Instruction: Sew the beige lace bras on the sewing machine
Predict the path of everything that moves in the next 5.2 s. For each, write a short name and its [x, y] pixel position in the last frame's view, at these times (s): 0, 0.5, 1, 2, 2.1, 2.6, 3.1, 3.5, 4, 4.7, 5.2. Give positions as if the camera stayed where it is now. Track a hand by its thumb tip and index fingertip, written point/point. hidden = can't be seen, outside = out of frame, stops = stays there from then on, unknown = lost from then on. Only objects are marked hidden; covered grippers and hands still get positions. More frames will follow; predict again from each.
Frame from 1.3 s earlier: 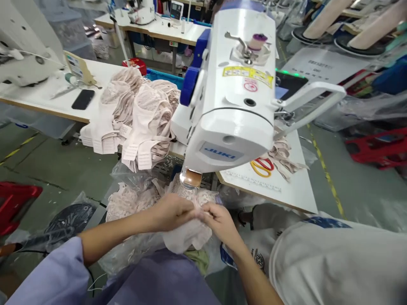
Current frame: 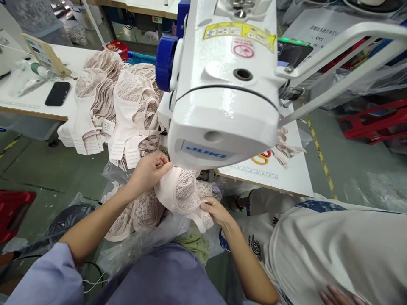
beige lace bra: [182, 193] [195, 199] [195, 220] [185, 185] [185, 185] [182, 186] [186, 186] [197, 189] [181, 204] [180, 189] [183, 186]
left hand: [169, 165]/[164, 169] [168, 180]/[170, 174] [189, 213]/[176, 217] [175, 159]/[166, 162] [175, 158]/[165, 162] [174, 157]/[164, 161] [172, 157]/[169, 161] [168, 180]/[171, 171] [181, 183]/[175, 187] [167, 165]/[167, 162] [177, 205]/[171, 184]
right hand: [199, 205]/[197, 208] [216, 210]/[207, 211] [241, 244]/[229, 216] [190, 172]/[188, 170] [189, 172]/[188, 169] [197, 174]/[196, 162] [205, 187]/[202, 181] [235, 188]/[231, 183] [187, 186]/[192, 198] [189, 174]/[195, 183] [202, 188]/[207, 199]

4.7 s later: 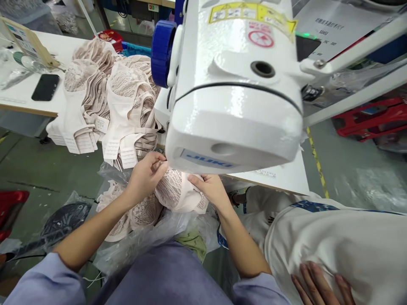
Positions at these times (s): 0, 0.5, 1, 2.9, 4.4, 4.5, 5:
beige lace bra: [178, 191] [182, 194] [188, 199] [175, 223] stops
beige lace bra: [130, 213] [130, 213] [130, 213] [176, 247] [183, 202] [182, 198] [184, 195]
left hand: [164, 166]/[164, 163] [175, 206]/[168, 184] [175, 195]/[179, 187] [157, 225]/[165, 205] [173, 171]/[158, 176] [173, 167]/[162, 173] [169, 164]/[164, 171]
right hand: [188, 175]/[193, 184] [200, 189]/[205, 200] [211, 195]/[206, 199] [190, 257]/[200, 274] unknown

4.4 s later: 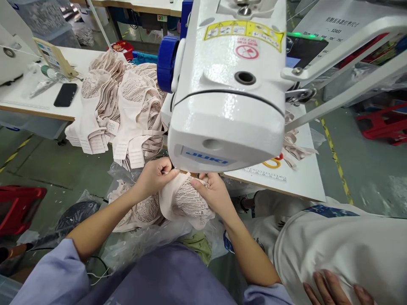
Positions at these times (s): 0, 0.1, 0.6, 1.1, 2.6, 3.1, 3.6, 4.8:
beige lace bra: [186, 199] [185, 197] [187, 195] [184, 194] [184, 233] [163, 248] [158, 261] [159, 266]
left hand: [178, 170]/[163, 175] [178, 167]/[167, 172] [174, 164]/[169, 170] [172, 163]/[166, 168] [187, 219]/[177, 219] [169, 230]/[156, 232] [161, 246]/[149, 250] [165, 259]/[149, 261]

